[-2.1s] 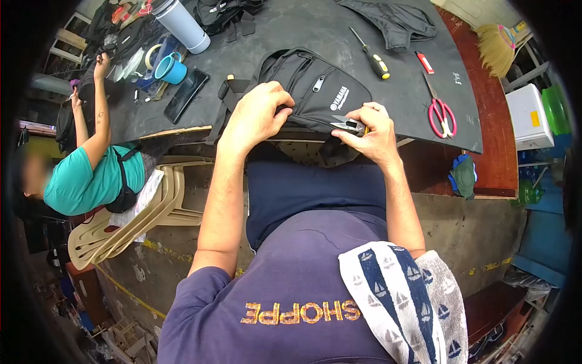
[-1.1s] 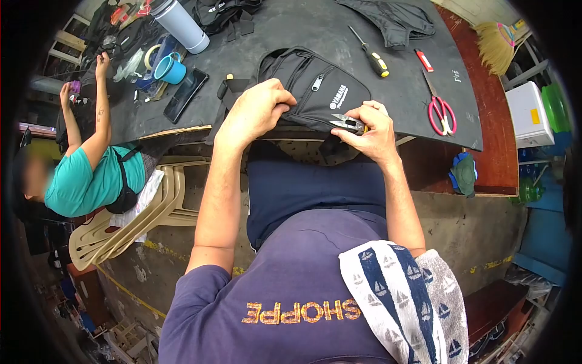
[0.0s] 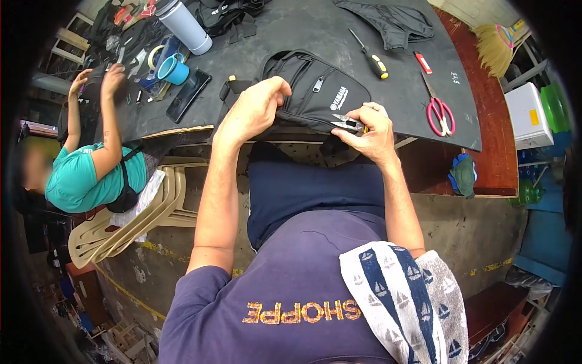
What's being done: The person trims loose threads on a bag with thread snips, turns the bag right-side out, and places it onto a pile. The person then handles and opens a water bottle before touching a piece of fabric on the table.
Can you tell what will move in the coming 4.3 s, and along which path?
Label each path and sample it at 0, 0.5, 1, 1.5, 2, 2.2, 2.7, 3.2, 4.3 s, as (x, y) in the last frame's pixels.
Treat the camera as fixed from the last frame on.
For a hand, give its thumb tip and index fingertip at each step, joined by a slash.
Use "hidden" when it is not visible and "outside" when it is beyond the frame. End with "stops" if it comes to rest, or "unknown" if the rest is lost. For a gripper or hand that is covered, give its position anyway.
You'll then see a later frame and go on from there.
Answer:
yellow-handled thread snips: (351, 125) (351, 124) (328, 105) (304, 115) (302, 116) (301, 117) (303, 120) (328, 112) (323, 125)
left hand: (279, 97)/(285, 92) (284, 110)/(288, 105) (280, 111)/(282, 106) (277, 111)/(278, 105) (278, 112)/(278, 106) (279, 112)/(280, 108) (277, 110)/(278, 108) (253, 93)/(245, 96) (262, 69)/(260, 67)
right hand: (338, 132)/(350, 119) (338, 132)/(350, 120) (311, 114)/(323, 100) (294, 115)/(303, 112) (291, 117)/(303, 114) (290, 118)/(303, 115) (290, 121)/(303, 118) (310, 110)/(312, 109) (304, 122)/(306, 117)

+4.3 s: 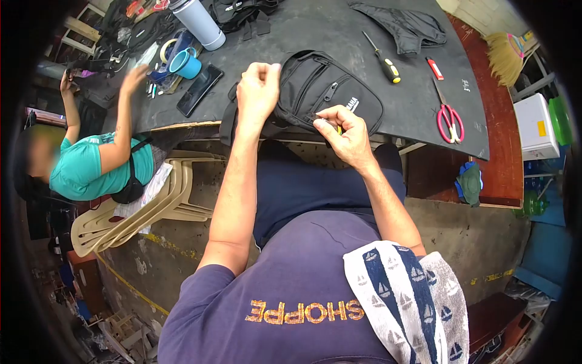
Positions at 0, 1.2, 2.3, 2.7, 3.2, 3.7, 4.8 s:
black Yamaha bag: (326, 93) (324, 96) (337, 110) (335, 145) (323, 168) (319, 178) (288, 93)
yellow-handled thread snips: (335, 126) (395, 102) hidden hidden hidden (395, 106) (395, 106)
left hand: (276, 67)/(274, 65) (305, 81)/(285, 66) (263, 90)/(288, 82) (309, 152)/(332, 126) (348, 158)/(354, 138) (331, 195)/(337, 169) (353, 106)/(351, 87)
right hand: (317, 123)/(319, 117) (383, 96)/(392, 93) (397, 108)/(392, 99) (418, 108)/(409, 93) (372, 118)/(374, 104) (354, 119)/(355, 118) (294, 189)/(313, 129)

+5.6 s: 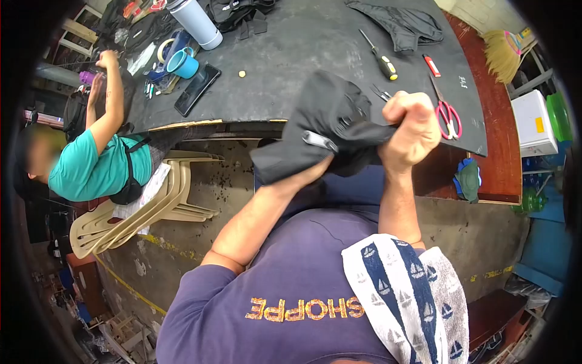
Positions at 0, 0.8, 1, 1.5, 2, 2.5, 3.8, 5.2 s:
black Yamaha bag: (326, 127) (317, 124) (327, 129) (322, 83) (361, 90) (339, 59) (372, 184) (331, 156)
left hand: (335, 147)/(332, 128) (369, 146)/(367, 128) (371, 180)/(358, 172) (301, 84)/(267, 87) (361, 139)/(354, 117) (353, 100)/(355, 121) (386, 150)/(374, 127) (312, 89)/(331, 110)
right hand: (420, 102)/(392, 114) (351, 80)/(363, 104) (381, 69)/(378, 95) (408, 80)/(382, 62) (396, 77)/(394, 58) (386, 98)/(396, 71) (427, 106)/(398, 116) (367, 123)/(365, 114)

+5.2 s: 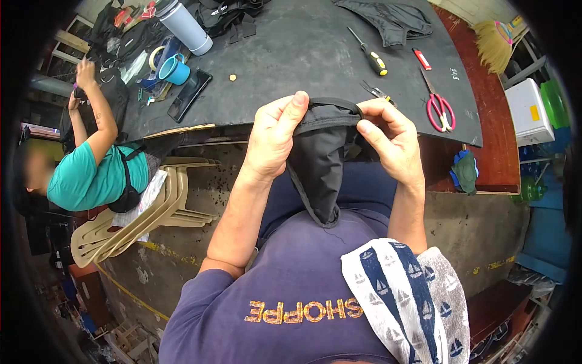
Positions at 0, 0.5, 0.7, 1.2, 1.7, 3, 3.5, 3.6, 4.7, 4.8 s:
black Yamaha bag: (323, 155) (329, 153) (319, 164) (308, 189) (298, 184) (270, 138) (292, 156) (293, 160) (286, 134) (290, 134)
left hand: (300, 89)/(321, 109) (306, 148)/(304, 129) (281, 134)/(264, 121) (278, 153)/(271, 133) (244, 144)/(237, 122) (277, 163)/(263, 131) (298, 174)/(290, 135) (297, 172)/(287, 133) (318, 159)/(310, 106) (311, 153)/(298, 106)
right hand: (358, 120)/(356, 111) (369, 160)/(377, 160) (360, 195)/(374, 196) (331, 130)/(342, 110) (313, 136)/(334, 127) (348, 83)/(354, 65) (365, 83)/(363, 70) (367, 92)/(371, 74) (347, 86)/(342, 63) (352, 81)/(350, 59)

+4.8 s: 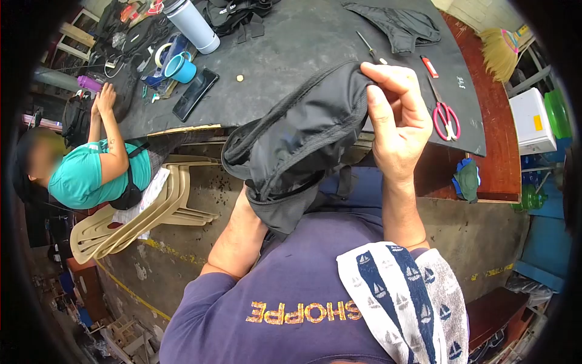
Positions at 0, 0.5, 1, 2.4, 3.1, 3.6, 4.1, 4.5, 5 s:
black Yamaha bag: (300, 141) (311, 138) (319, 127) (305, 90) (343, 180) (324, 162) (323, 153) (312, 157) (322, 168)
left hand: (320, 160)/(308, 112) (288, 185)/(284, 127) (319, 154)/(299, 105) (314, 112)/(297, 108) (292, 107)/(299, 84) (303, 112)/(304, 126) (286, 120)/(297, 129) (268, 116)/(283, 124) (280, 137)/(324, 147)
right hand: (365, 91)/(365, 69) (379, 72)/(382, 63) (401, 81)/(371, 65) (326, 97)/(337, 99) (384, 71)/(369, 101) (350, 85)/(340, 98) (348, 102)/(337, 112) (340, 106)/(348, 125) (338, 107)/(356, 131)

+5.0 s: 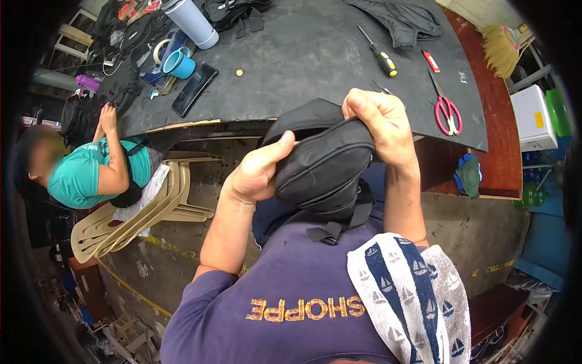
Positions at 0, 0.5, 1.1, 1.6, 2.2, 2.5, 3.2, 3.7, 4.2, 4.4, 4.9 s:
black Yamaha bag: (325, 162) (324, 222) (318, 157) (307, 178) (310, 155) (291, 122) (258, 116) (263, 130) (285, 135) (292, 129) (307, 142)
left hand: (282, 130)/(326, 140) (344, 176)/(354, 163) (339, 167)/(347, 130) (309, 187)/(313, 142) (322, 174)/(311, 118) (303, 135)/(277, 92) (287, 139)/(269, 100) (270, 147)/(242, 113) (298, 159)/(283, 118) (305, 157)/(293, 118) (305, 161)/(294, 124)
right hand: (341, 100)/(359, 125) (270, 209)/(290, 195) (358, 152)/(381, 122) (369, 173)/(372, 150) (441, 97)/(423, 97) (336, 151)/(344, 153) (288, 164)/(290, 155) (296, 184)/(325, 181) (349, 113)/(372, 88) (343, 105)/(362, 73) (378, 67)/(352, 81)

